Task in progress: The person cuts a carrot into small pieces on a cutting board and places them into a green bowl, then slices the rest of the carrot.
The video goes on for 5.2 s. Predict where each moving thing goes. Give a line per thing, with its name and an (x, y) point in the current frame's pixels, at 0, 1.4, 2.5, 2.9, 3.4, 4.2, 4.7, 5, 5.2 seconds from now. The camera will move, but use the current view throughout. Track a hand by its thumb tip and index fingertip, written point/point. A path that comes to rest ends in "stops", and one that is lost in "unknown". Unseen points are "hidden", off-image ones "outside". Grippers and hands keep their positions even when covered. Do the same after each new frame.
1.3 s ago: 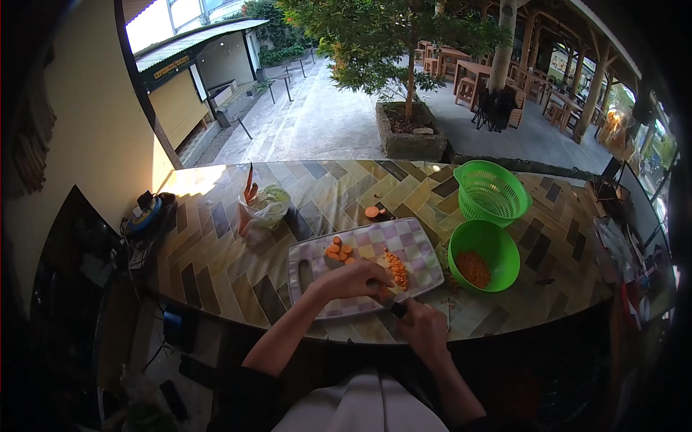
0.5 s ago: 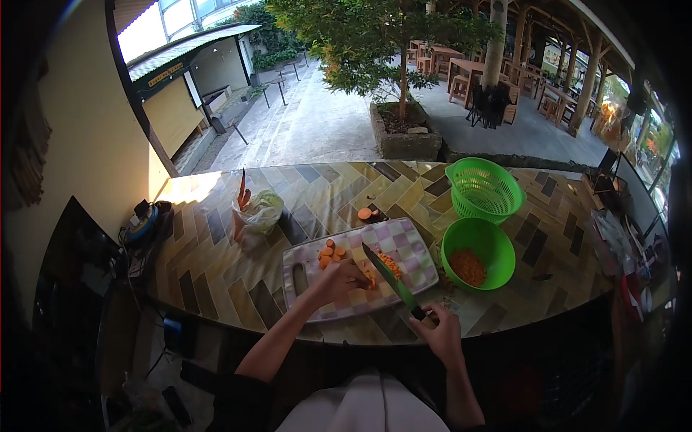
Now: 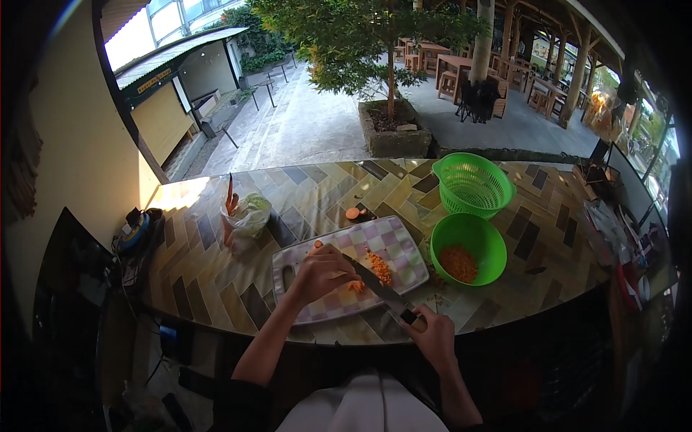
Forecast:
kitchen knife with dark handle: (390, 298) (399, 300) stops
left hand: (354, 282)/(356, 271) (351, 290)/(366, 281) (340, 286)/(350, 280) (344, 286)/(351, 280) (349, 282)/(359, 275) (356, 287)/(365, 281) (358, 283)/(360, 277) (357, 288)/(358, 282) (364, 295)/(363, 290)
right hand: (402, 324)/(414, 316) (408, 329)/(422, 322) stops

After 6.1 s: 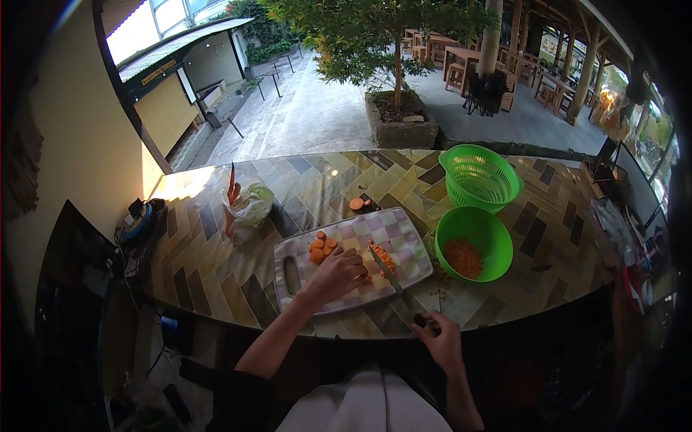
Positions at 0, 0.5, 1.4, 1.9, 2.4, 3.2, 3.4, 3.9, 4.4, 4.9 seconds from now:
kitchen knife with dark handle: (403, 296) (403, 298) (404, 293) (389, 302) (390, 307) (386, 304) (385, 302) stops
left hand: (363, 282)/(361, 277) (365, 276)/(366, 274) (352, 276)/(357, 269) (344, 281)/(353, 274) (347, 282)/(349, 275) (354, 282)/(355, 274) stops
right hand: (414, 327)/(424, 321) (414, 329)/(425, 322) (415, 327)/(425, 321) (401, 331)/(409, 329) (401, 336)/(409, 335) (392, 331)/(400, 332) (389, 330)/(397, 331) (383, 331)/(391, 329) stops

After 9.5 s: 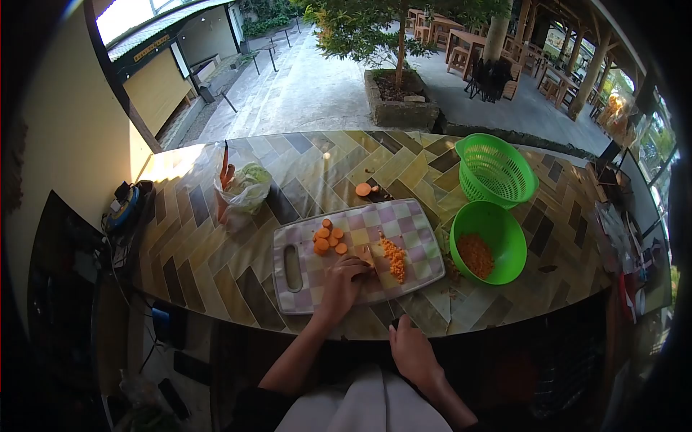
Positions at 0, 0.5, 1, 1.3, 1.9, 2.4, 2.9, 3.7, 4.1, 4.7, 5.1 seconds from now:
kitchen knife with dark handle: (387, 298) (384, 292) (381, 283) (381, 290) (380, 282) (379, 289) (379, 287) (375, 290) (373, 289) (389, 286) (400, 284)
left hand: (367, 275)/(370, 269) (362, 275)/(368, 268) (362, 278)/(370, 269) (360, 280)/(369, 267) (359, 280)/(368, 270) (356, 277)/(363, 268) (356, 280)/(363, 270) (354, 279)/(359, 272) (351, 277)/(357, 270) (362, 275)/(366, 270) (371, 258)/(368, 252)
right hand: (389, 327)/(400, 329) (387, 319)/(396, 324) (380, 305)/(390, 306) (383, 314)/(391, 317) (379, 304)/(388, 305) (380, 315)/(389, 317) (379, 311)/(389, 314) (376, 312)/(386, 316) (374, 314)/(383, 319) (392, 307)/(402, 307) (403, 308)/(408, 313)

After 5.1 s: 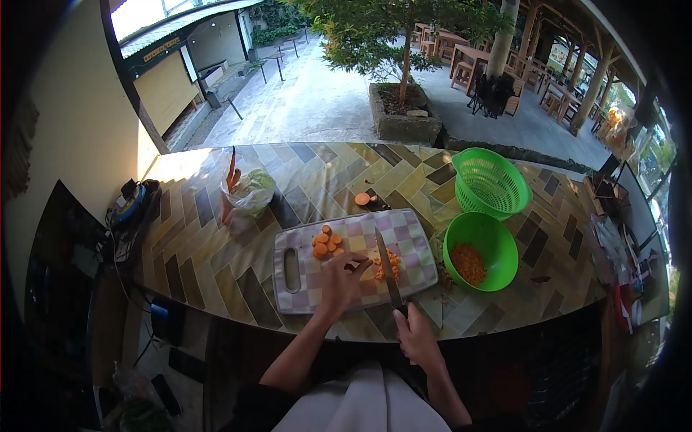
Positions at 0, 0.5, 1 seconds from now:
kitchen knife with dark handle: (394, 288) (407, 293) (386, 300)
left hand: (366, 262)/(365, 257) (381, 265)/(383, 257) (337, 259)/(337, 250)
right hand: (396, 311)/(401, 316) (408, 318)/(409, 327) (391, 324)/(394, 333)

